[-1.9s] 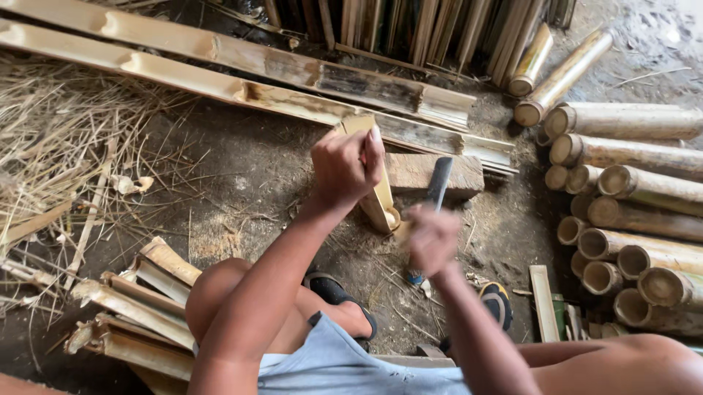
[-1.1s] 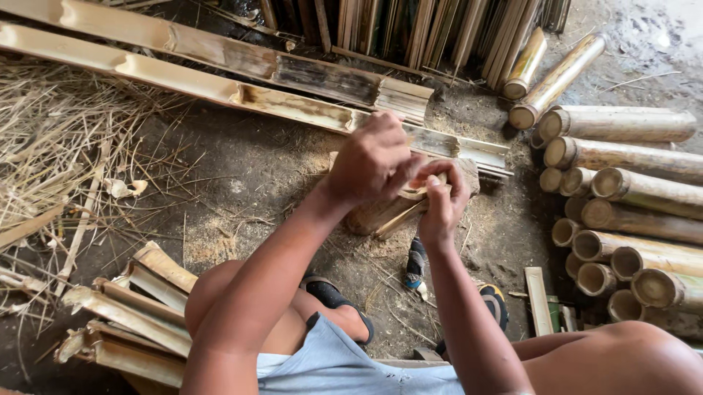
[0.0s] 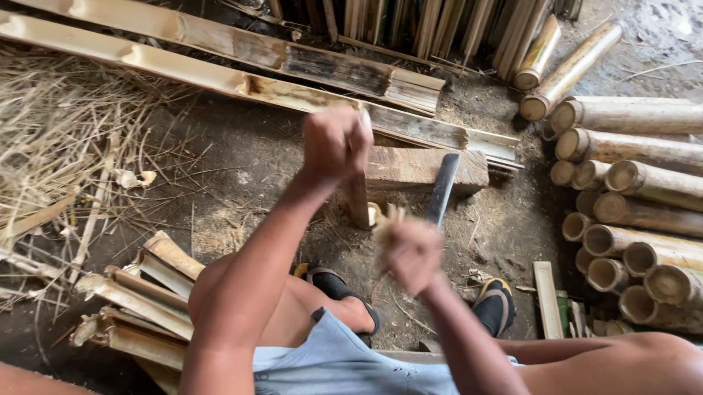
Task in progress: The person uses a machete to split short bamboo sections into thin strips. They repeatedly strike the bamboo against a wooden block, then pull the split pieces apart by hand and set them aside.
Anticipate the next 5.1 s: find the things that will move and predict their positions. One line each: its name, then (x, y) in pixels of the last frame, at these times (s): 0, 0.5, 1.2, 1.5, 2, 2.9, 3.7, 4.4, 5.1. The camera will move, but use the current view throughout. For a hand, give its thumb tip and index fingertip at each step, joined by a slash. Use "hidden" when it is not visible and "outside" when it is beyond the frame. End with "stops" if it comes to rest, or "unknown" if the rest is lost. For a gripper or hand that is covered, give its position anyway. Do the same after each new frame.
bamboo section split into strips: (368, 203) (434, 186) (356, 196) (403, 201) (398, 183) (400, 200) (383, 191) (187, 182) (152, 308)
left hand: (369, 118)/(358, 144) (415, 230)/(392, 236) (332, 87)/(333, 122) (348, 156)/(340, 188) (397, 123)/(393, 125) (273, 91)/(282, 114) (349, 130)/(378, 132) (214, 128)/(243, 137) (215, 308)/(174, 323)
right hand: (404, 246)/(400, 245) (524, 121)/(513, 131) (388, 247)/(386, 254) (547, 158)/(534, 163) (448, 154)/(441, 134) (515, 201)/(504, 199) (389, 171)/(379, 151) (241, 214)/(244, 208) (239, 332)/(219, 310)

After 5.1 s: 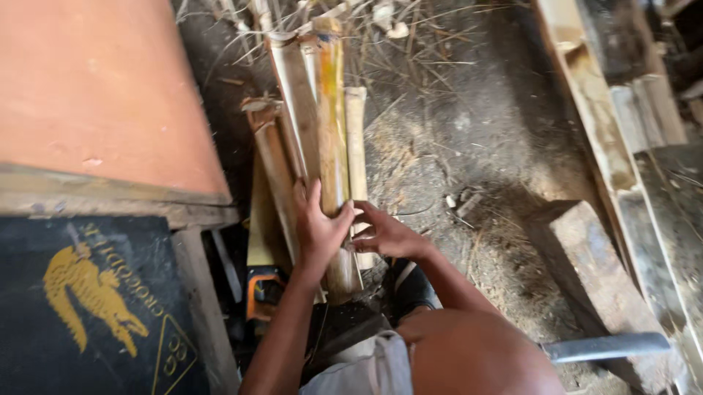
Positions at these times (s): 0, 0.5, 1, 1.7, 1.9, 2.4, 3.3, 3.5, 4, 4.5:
bamboo section split into strips: (333, 165) (320, 169) (347, 171) (390, 152) stops
bunch of brown bamboo strips: (275, 176) (275, 176) (275, 176) (263, 163) (250, 179) (263, 177) hidden hidden hidden hidden
left hand: (350, 205)/(315, 179) (341, 205)/(312, 178) (357, 169)/(345, 147) (271, 169)/(242, 162) (253, 171)/(243, 171) (293, 188)/(268, 171) (563, 267)/(562, 250) (683, 385)/(687, 368) outside outside
right hand: (351, 248)/(349, 208) (349, 238)/(342, 190) (368, 232)/(370, 194) (335, 234)/(331, 194) (336, 235)/(332, 196) (334, 233)/(331, 194) (610, 314)/(604, 283) outside outside outside

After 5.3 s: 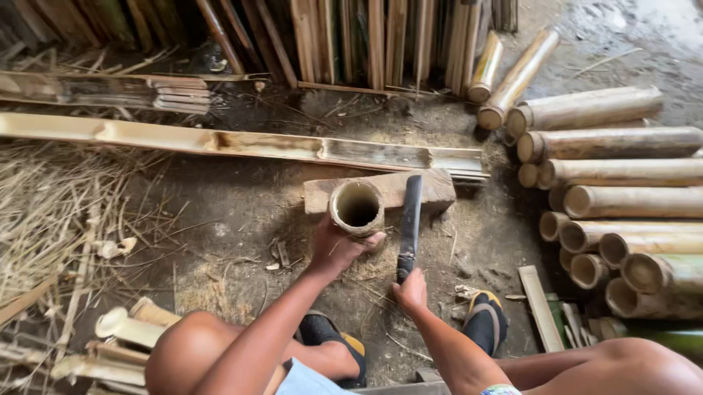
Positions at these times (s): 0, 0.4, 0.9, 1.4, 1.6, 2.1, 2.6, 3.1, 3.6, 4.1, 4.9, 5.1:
machete: (409, 230) (422, 177) (360, 192) (350, 185) (356, 190) (376, 189) (400, 182) (404, 180) (400, 182) (386, 190) (354, 196) (361, 186)
short bamboo tube: (356, 211) (365, 200) (362, 212) (352, 199) (357, 204) (375, 203) (389, 199) (395, 199) (396, 197) (385, 203) (359, 211) (361, 211)
left hand: (386, 229)/(363, 195) (379, 223)/(361, 179) (386, 233)/(354, 187) (377, 228)/(349, 189) (380, 224)/(350, 182) (395, 228)/(364, 182) (408, 228)/(377, 179) (411, 229)/(377, 179) (410, 226)/(373, 182) (412, 232)/(363, 195) (375, 245)/(363, 192) (374, 244)/(364, 191)
right hand: (396, 273)/(416, 265) (411, 221)/(417, 219) (384, 261)/(395, 245) (377, 251)/(389, 239) (383, 261)/(394, 245) (397, 257)/(410, 255) (410, 251)/(422, 246) (421, 257)/(435, 254) (422, 237)/(433, 235) (380, 267)/(393, 265) (387, 268)/(402, 251) (394, 273)/(411, 257)

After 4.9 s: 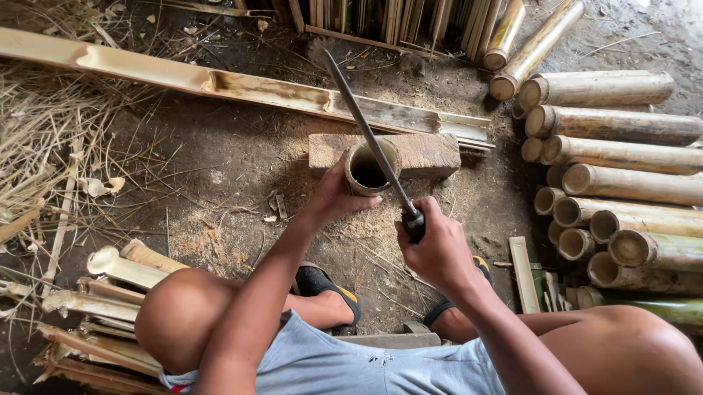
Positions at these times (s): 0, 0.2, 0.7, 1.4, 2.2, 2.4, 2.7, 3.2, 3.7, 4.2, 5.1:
machete: (376, 148) (392, 136) (380, 152) (414, 151) (383, 149) (373, 156) (400, 130) (395, 126) (407, 162) (417, 162) (469, 143)
short bamboo tube: (371, 168) (373, 168) (381, 168) (413, 165) (368, 177) (371, 177) (373, 178) (386, 167) (398, 182) (407, 174) (374, 175)
left hand: (382, 205)/(373, 151) (381, 204)/(374, 149) (384, 186)/(377, 150) (415, 199)/(388, 152) (371, 210)/(369, 150) (366, 211)/(362, 148) (362, 186)/(369, 164) (383, 211)/(369, 143) (399, 208)/(375, 161) (425, 208)/(382, 164) (380, 212)/(371, 147)
right hand: (397, 226)/(413, 211) (408, 230)/(425, 215) (395, 231)/(410, 216) (427, 213)/(439, 216) (398, 233)/(413, 223) (395, 235)/(410, 224) (410, 234)/(422, 225) (411, 232)/(422, 224) (410, 231)/(419, 227) (401, 237)/(414, 229) (419, 245)/(432, 232)

